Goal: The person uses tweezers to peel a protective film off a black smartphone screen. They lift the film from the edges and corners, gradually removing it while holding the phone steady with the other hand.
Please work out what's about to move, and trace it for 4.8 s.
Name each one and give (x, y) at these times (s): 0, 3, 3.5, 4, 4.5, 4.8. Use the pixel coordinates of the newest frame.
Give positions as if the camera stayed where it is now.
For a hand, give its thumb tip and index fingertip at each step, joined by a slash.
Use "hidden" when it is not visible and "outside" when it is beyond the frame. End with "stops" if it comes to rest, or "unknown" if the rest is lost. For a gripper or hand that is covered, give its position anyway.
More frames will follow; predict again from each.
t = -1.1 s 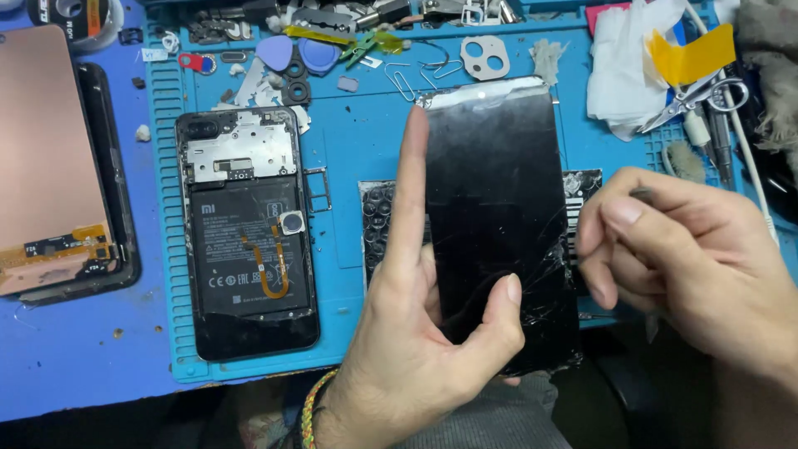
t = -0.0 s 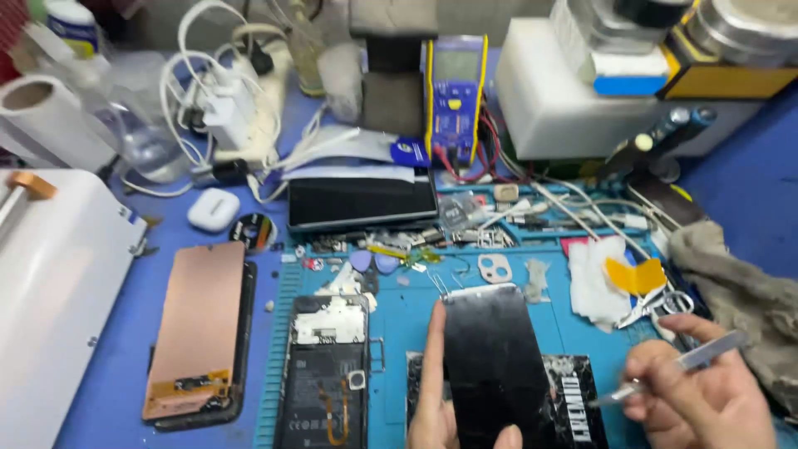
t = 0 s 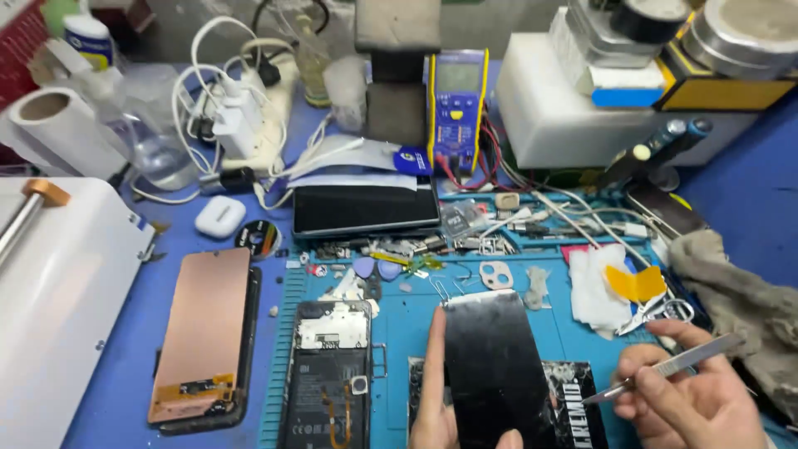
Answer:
thin metal tweezers-like blade tool: (667, 368) (609, 384) (613, 386) (616, 387) (619, 388) (616, 396)
right hand: (650, 376)/(656, 336) (608, 359)/(596, 389) (610, 367)/(607, 366) (614, 368)/(615, 359) (620, 361)/(625, 364) (630, 387)/(634, 379)

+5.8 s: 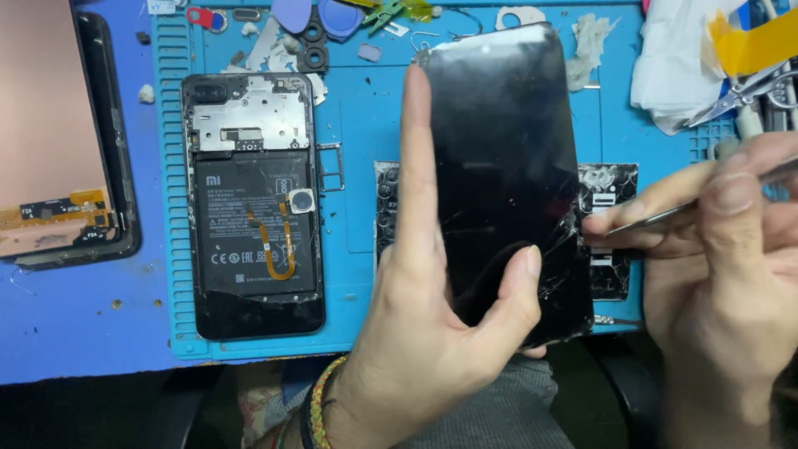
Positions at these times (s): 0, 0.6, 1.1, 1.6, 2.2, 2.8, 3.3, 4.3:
cracked black smartphone screen: (505, 193) (497, 192) (496, 190) (504, 202) (532, 185) (500, 198) (531, 182) (506, 194)
thin metal tweezers-like blade tool: (704, 201) (690, 204) (680, 207) (681, 206) (695, 205) (751, 196) (635, 229) (648, 229)
left hand: (532, 254)/(418, 87) (521, 246)/(407, 77) (521, 245)/(411, 75) (523, 251)/(424, 77) (540, 268)/(458, 129) (523, 238)/(389, 73) (575, 198)/outside (537, 241)/(387, 73)
right hand: (733, 175)/(711, 166) (697, 169)/(699, 171) (684, 177)/(706, 165) (664, 179)/(691, 168) (668, 176)/(699, 170) outside/(776, 157) (599, 211)/(573, 183) (579, 240)/(579, 262)

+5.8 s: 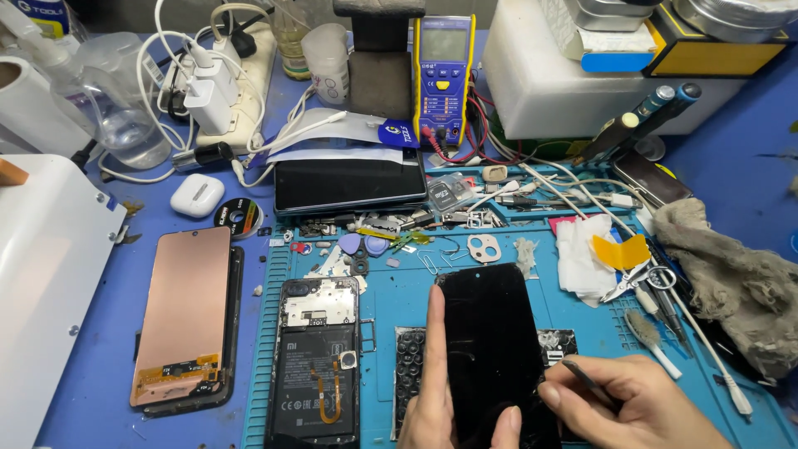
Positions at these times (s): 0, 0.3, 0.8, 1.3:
thin metal tweezers-like blade tool: (591, 385) (591, 391) (668, 398) (666, 412)
right hand: (566, 377)/(565, 380) (573, 374)/(570, 375) (628, 403)/(621, 398) (629, 406)/(654, 408)

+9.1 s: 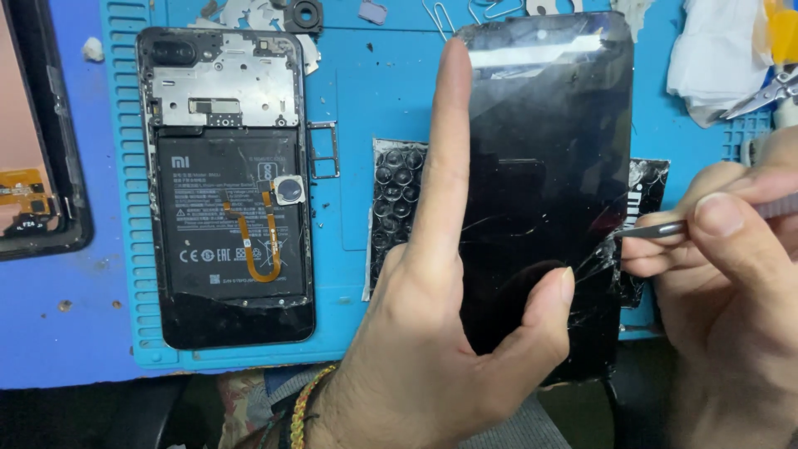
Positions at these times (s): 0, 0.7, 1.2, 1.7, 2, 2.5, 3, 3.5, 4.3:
cracked black smartphone screen: (542, 200) (537, 214) (538, 210) (535, 202) (542, 202) (535, 208) (553, 212) (539, 230) (558, 252)
thin metal tweezers-like blade tool: (713, 221) (717, 218) (721, 210) (723, 210) (754, 205) (785, 228) outside outside outside
left hand: (556, 279)/(449, 54) (551, 276)/(439, 51) (553, 269)/(437, 52) (555, 264)/(431, 47) (565, 268)/(438, 40) (562, 263)/(430, 50) (587, 266)/(438, 47) (576, 275)/(398, 18) (592, 280)/(431, 24)
right hand: (706, 198)/(728, 187) (709, 200)/(735, 179) (714, 201)/(735, 176) (712, 198)/(748, 180) (766, 177)/(769, 174) outside/(783, 208) (742, 342)/(747, 316) (639, 306)/(656, 247) outside

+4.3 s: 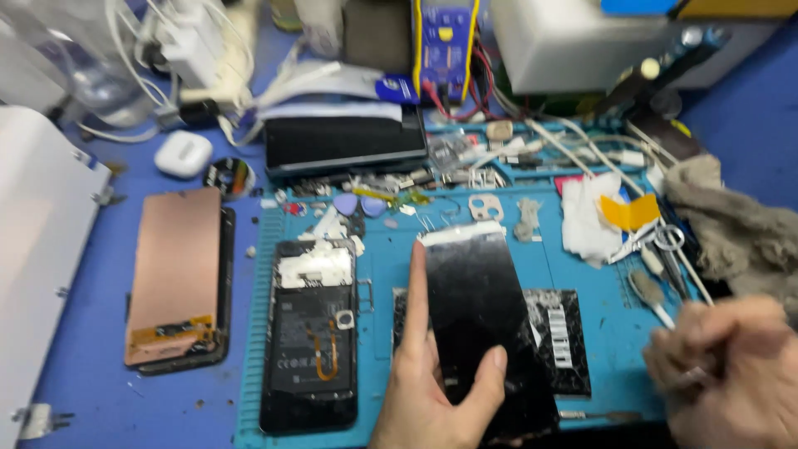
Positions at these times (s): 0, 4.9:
thin metal tweezers-like blade tool: (698, 374) (611, 305)
right hand: (716, 352)/(706, 342) (623, 297)/(615, 295)

